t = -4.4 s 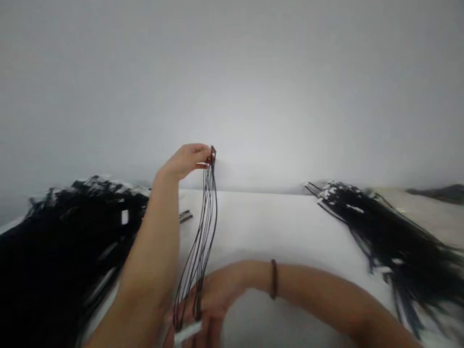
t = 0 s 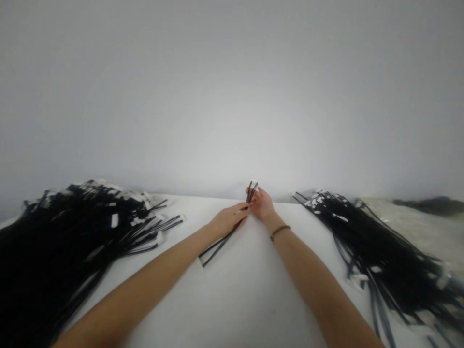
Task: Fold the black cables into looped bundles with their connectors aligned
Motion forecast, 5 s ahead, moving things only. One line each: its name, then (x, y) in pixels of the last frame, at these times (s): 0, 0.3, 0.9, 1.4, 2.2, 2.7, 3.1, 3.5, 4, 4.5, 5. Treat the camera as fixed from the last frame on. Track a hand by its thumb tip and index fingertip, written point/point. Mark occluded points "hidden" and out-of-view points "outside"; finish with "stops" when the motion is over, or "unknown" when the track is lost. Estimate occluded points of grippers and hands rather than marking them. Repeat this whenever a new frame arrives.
black multi-wire cable with white connectors: (232, 230) (237, 228) (247, 244) (233, 263) (231, 265) (230, 267) (237, 269) (254, 270) stops
left hand: (246, 220)/(253, 215) (247, 223)/(255, 218) (249, 221)/(254, 204) (239, 202)/(243, 204) (240, 203)/(242, 202) (235, 199)/(239, 201) (235, 201)/(239, 201) (235, 201)/(239, 202) (237, 202)/(238, 205) (237, 205)/(235, 208) (240, 206)/(238, 207)
right hand: (259, 189)/(252, 189) (269, 188)/(265, 183) (260, 192)/(257, 193) (246, 198)/(242, 198) (245, 202)/(243, 203) (244, 205)/(242, 205) stops

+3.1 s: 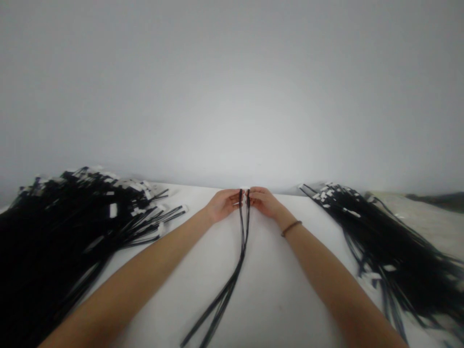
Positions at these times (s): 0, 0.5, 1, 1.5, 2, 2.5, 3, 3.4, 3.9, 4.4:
black multi-wire cable with white connectors: (241, 261) (259, 263) (259, 264) (262, 263) (262, 263) (259, 262) (240, 237) (240, 241) (243, 236) (269, 208)
left hand: (240, 191)/(243, 192) (240, 192)/(243, 192) (242, 193)/(242, 196) (242, 196)/(240, 199) (245, 197)/(243, 198) (247, 200)/(248, 198) (257, 223)/(256, 210) (254, 210)/(257, 213) (258, 230)/(258, 207) (253, 230)/(258, 195)
right hand: (249, 197)/(248, 196) (248, 197)/(247, 196) (248, 198)/(247, 196) (248, 199)/(247, 197) (249, 198)/(247, 195) (245, 208)/(241, 188) (255, 186)/(255, 179) (254, 187)/(253, 180) (260, 179)/(256, 181) (296, 172)/(293, 178)

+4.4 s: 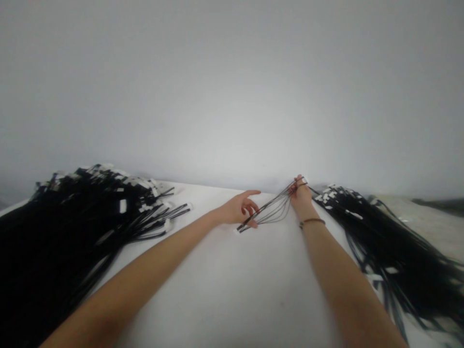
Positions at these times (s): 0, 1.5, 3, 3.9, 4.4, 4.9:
black multi-wire cable with white connectors: (271, 208) (267, 184) (238, 236) (239, 244) (241, 241) (241, 240)
left hand: (256, 228)/(261, 195) (244, 190)/(238, 188) (243, 184)/(246, 194) (253, 197)/(248, 209) (250, 193)/(249, 205) (251, 198)/(251, 201)

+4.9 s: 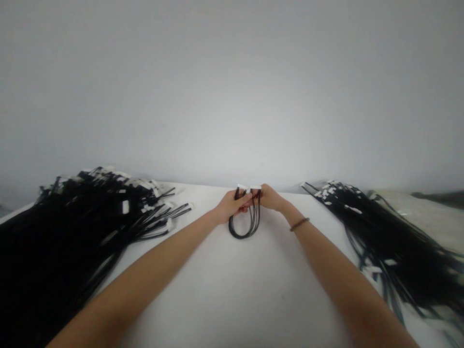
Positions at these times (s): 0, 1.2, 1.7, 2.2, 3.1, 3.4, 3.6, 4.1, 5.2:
black multi-wire cable with white connectors: (241, 237) (258, 249) (229, 240) (197, 207) (177, 192) (185, 186) (189, 185) (212, 205) (239, 230)
left hand: (251, 195)/(250, 199) (246, 180)/(245, 183) (229, 161)/(235, 165) (169, 137)/(178, 137) (137, 127)/(144, 132) (137, 132)/(154, 138) (149, 138)/(163, 144) (195, 157)/(193, 161) (239, 188)/(242, 187)
right hand: (248, 203)/(253, 206) (247, 189)/(245, 194) (220, 217)/(221, 236) (199, 254)/(204, 271) (205, 224)/(202, 238) (215, 208)/(216, 209) (222, 205)/(223, 199) (243, 184)/(239, 193) (247, 190)/(245, 193)

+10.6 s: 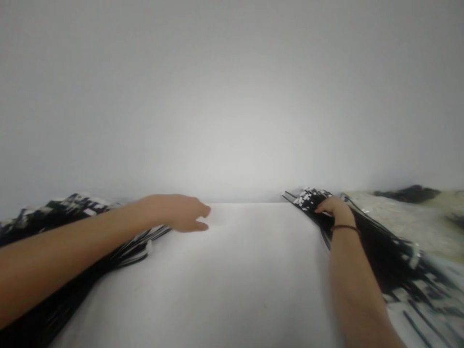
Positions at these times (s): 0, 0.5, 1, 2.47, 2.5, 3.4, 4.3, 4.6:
black multi-wire cable with white connectors: (341, 220) (346, 220) (352, 220) (365, 151) (365, 148) (298, 179) (304, 148) (260, 160)
left hand: (216, 234)/(217, 224) (252, 212)/(250, 213) (252, 213)/(250, 214) (260, 206)/(259, 216) (261, 202)/(263, 216) (280, 239)/(288, 239) (231, 163)/(232, 163) (223, 160)/(225, 160)

